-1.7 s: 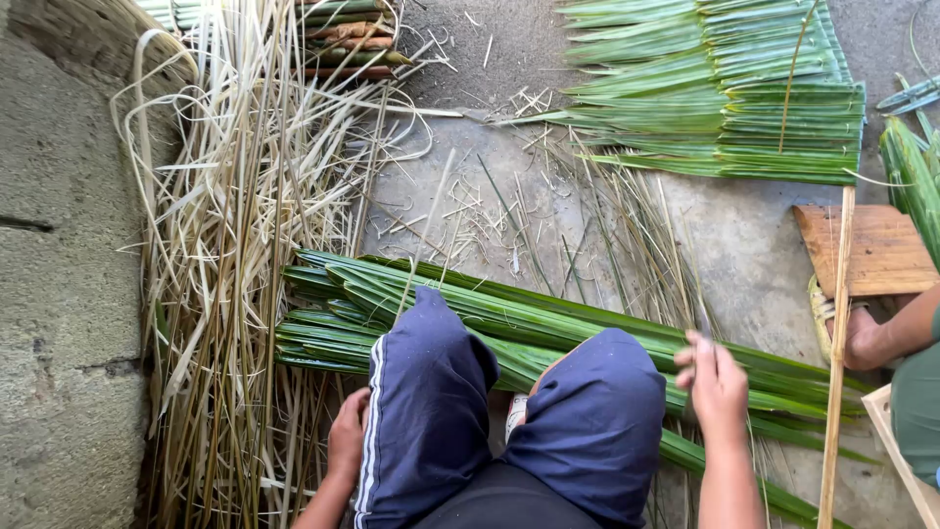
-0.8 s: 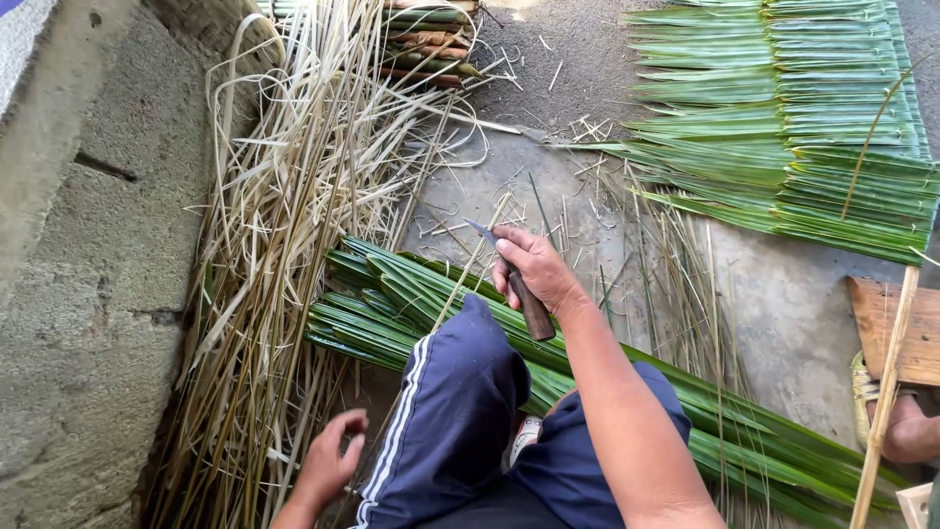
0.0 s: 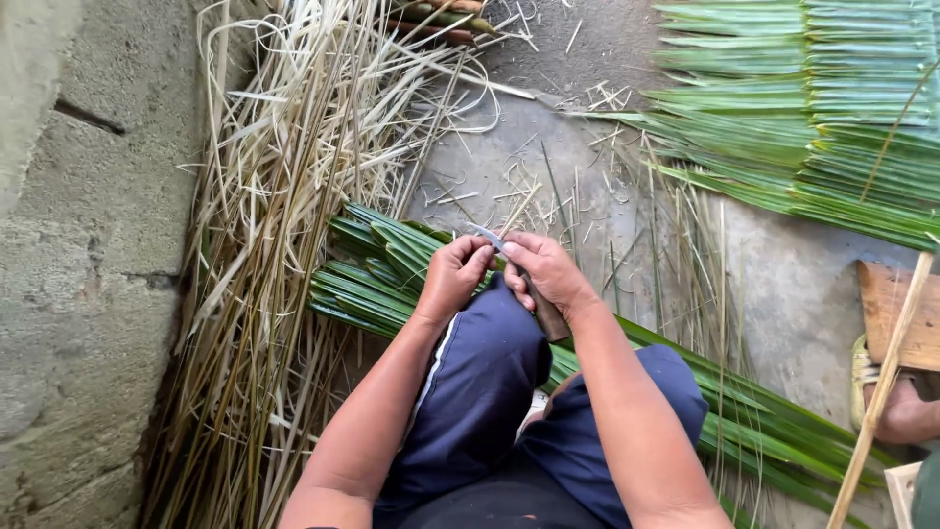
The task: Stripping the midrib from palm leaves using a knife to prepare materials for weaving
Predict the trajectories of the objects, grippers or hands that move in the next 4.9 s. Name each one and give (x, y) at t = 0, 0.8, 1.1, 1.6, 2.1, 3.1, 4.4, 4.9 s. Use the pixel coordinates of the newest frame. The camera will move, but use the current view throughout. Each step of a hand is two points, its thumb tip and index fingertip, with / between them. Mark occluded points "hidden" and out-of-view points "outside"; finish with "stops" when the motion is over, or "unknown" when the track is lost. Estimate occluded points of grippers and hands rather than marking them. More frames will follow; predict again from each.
thin palm midrib strip: (496, 241) (458, 283) (425, 279) (494, 235) (488, 240) (489, 246) (484, 240) (486, 249)
left hand: (488, 251)/(493, 250) (447, 306)/(451, 303) (417, 293)/(420, 284) (487, 243)/(491, 236) (486, 244)/(490, 239) (487, 252)/(489, 245) (479, 246)/(483, 245) (480, 259)/(484, 252)
right hand: (509, 247)/(497, 236) (523, 232)/(513, 227) (523, 235)/(512, 231) (504, 244)/(495, 228) (500, 246)/(494, 228) (506, 247)/(504, 234) (498, 252)/(492, 232) (502, 244)/(497, 231)

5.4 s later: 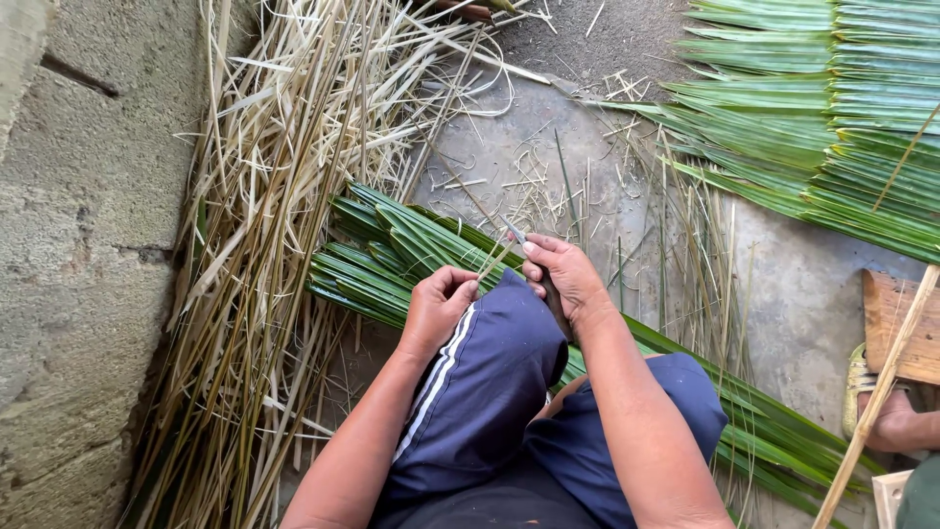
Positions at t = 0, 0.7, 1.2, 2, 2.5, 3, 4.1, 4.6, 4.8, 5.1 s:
small knife with wooden handle: (542, 275) (544, 279) (560, 268) (547, 284) (544, 276) stops
thin palm midrib strip: (486, 270) (494, 257) (464, 281) (503, 236) (510, 239) (507, 250) (487, 275) (472, 264) (488, 250) (508, 241)
left hand: (473, 287)/(478, 280) (489, 272)/(494, 263) (444, 300)/(449, 293) (500, 242)/(505, 236) (507, 243)/(509, 240) (500, 256)/(504, 248) (477, 289)/(479, 281) (465, 275)/(465, 266) (483, 261)/(485, 249) (505, 248)/(503, 236)
right hand: (523, 245)/(522, 239) (523, 251)/(523, 238) (559, 228)/(566, 217) (532, 255)/(530, 228) (529, 247)/(522, 229) (532, 247)/(527, 237) (533, 247)/(526, 236) (535, 246)/(529, 230) (529, 248)/(518, 229) (521, 247)/(512, 226)

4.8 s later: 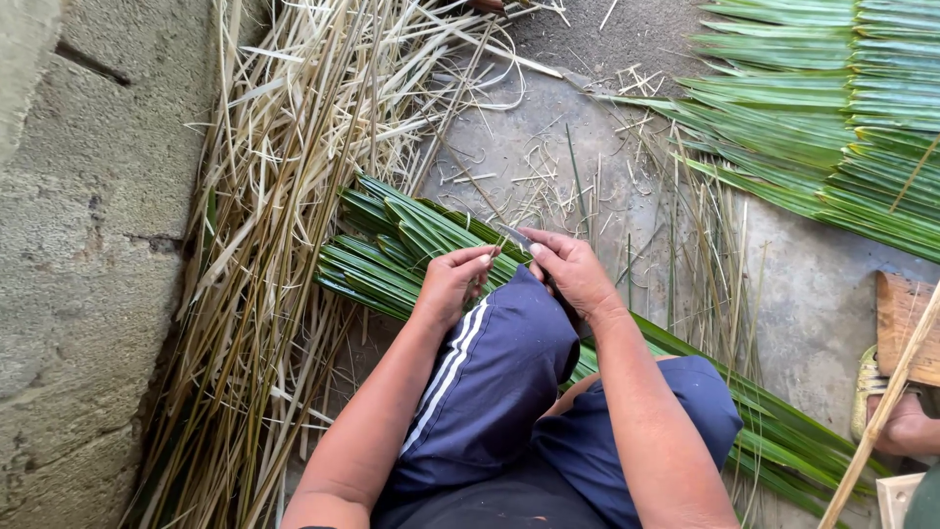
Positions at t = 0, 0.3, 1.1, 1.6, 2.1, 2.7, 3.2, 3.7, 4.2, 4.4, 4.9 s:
thin palm midrib strip: (495, 250) (516, 241) (504, 259) (492, 272) (480, 261) (517, 236) (515, 242) (505, 258) (494, 273) (487, 271) (503, 243)
left hand: (490, 260)/(492, 248) (513, 248)/(511, 235) (499, 268)/(498, 252) (481, 293)/(480, 277) (470, 270)/(473, 258) (510, 245)/(510, 235) (509, 253)/(510, 242) (499, 273)/(500, 257) (483, 297)/(487, 281) (469, 306)/(472, 290) (493, 252)/(499, 244)
right hand: (537, 249)/(526, 229) (529, 247)/(520, 226) (536, 244)/(528, 231) (538, 240)/(530, 228) (536, 239)/(528, 219) (528, 243)/(518, 221) (529, 246)/(518, 227) (531, 243)/(520, 227) (535, 240)/(526, 228) (551, 230)/(541, 211) (539, 246)/(536, 229)

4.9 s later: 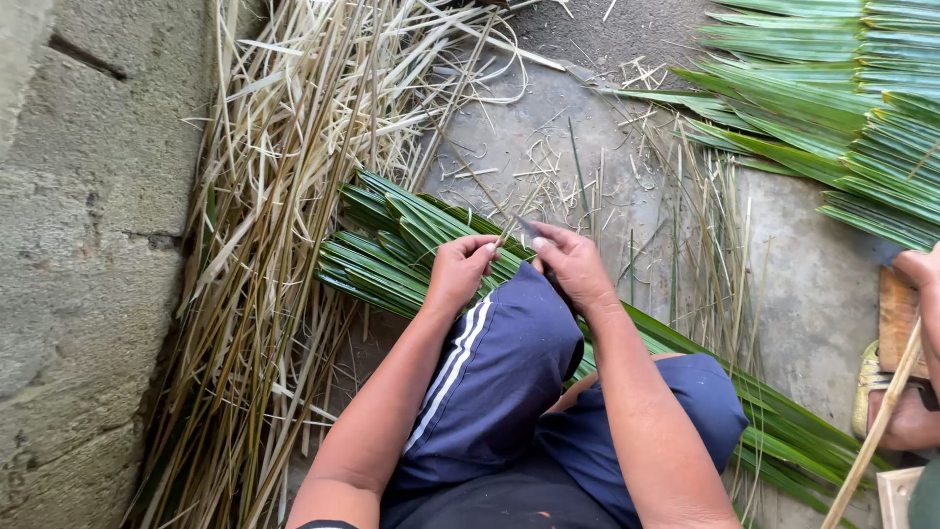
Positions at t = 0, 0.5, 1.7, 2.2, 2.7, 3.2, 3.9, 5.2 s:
small knife with wooden handle: (549, 269) (551, 268) (549, 266) (548, 269) (552, 271) (548, 270) (552, 271) (583, 263)
thin palm midrib strip: (501, 240) (518, 240) (488, 260) (499, 256) (495, 261) (499, 261) (497, 266) (520, 229)
left hand: (491, 248)/(497, 240) (512, 251)/(518, 238) (473, 276)/(480, 262) (486, 272)/(495, 256) (479, 280)/(486, 268) (488, 277)/(495, 263) (481, 285)/(488, 271) (513, 241)/(521, 229)
right hand: (537, 242)/(535, 225) (532, 243)/(529, 228) (537, 243)/(530, 220) (529, 244)/(524, 231) (538, 240)/(536, 228) (531, 247)/(527, 238) (535, 248)/(534, 238) (584, 241)/(582, 232)

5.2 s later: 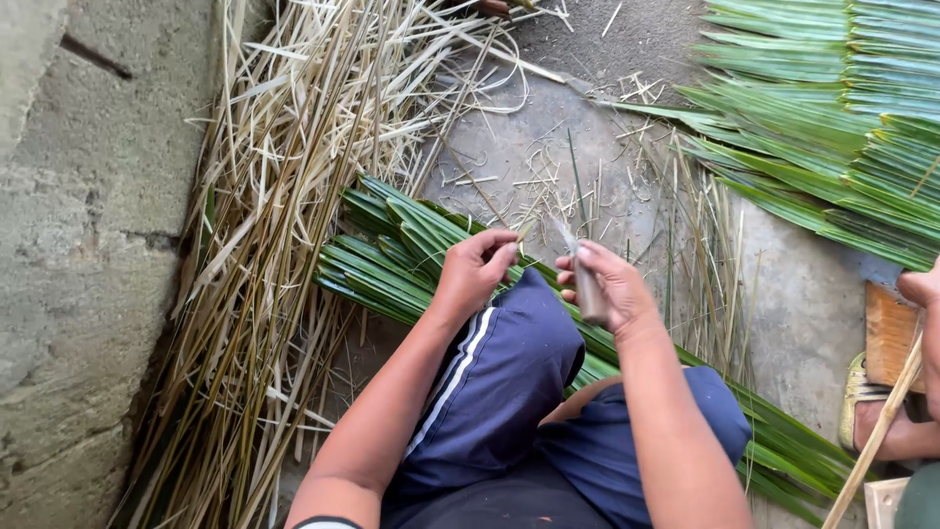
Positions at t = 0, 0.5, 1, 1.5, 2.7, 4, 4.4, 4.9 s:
small knife with wooden handle: (582, 270) (597, 238) (585, 259) (572, 259) (552, 273) stops
thin palm midrib strip: (520, 237) (530, 237) (514, 229) (527, 246) (522, 272) (521, 265) stops
left hand: (513, 248)/(521, 237) (534, 231)/(535, 218) (511, 215)/(512, 207) (532, 236)/(531, 227) (521, 269)/(527, 255) (521, 257)/(522, 244) (530, 257)/(526, 253) (525, 262)/(521, 262)
right hand: (583, 248)/(580, 239) (595, 254)/(586, 264) (594, 273)/(581, 263) (563, 258)/(569, 294) (540, 274)/(560, 299) (541, 265)/(556, 294) stops

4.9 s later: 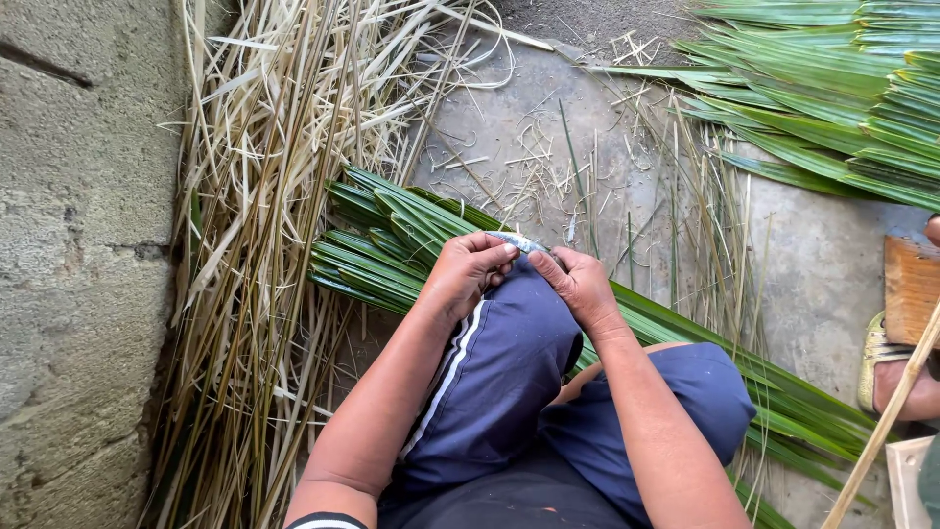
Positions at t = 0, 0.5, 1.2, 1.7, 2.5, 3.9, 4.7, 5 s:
small knife with wooden handle: (545, 254) (558, 239) (546, 248) (547, 251) (549, 248) (583, 242) (586, 185) (594, 178)
thin palm midrib strip: (517, 253) (506, 262) (517, 248) (519, 249) (516, 243) (515, 237) (503, 218) (513, 213)
left hand: (515, 250)/(511, 250) (499, 265)/(502, 256) (519, 239)/(516, 235) (516, 244)/(515, 240) (516, 235)/(521, 227) (513, 240)/(518, 212) (490, 244)/(494, 229) (495, 239)/(499, 225)
right hand: (533, 254)/(550, 283) (558, 229)/(554, 271) (531, 247)/(551, 279) (533, 247)/(552, 284) (535, 246)/(552, 278) (553, 240)/(559, 247) (557, 198)/(567, 184) (591, 202)/(593, 180)

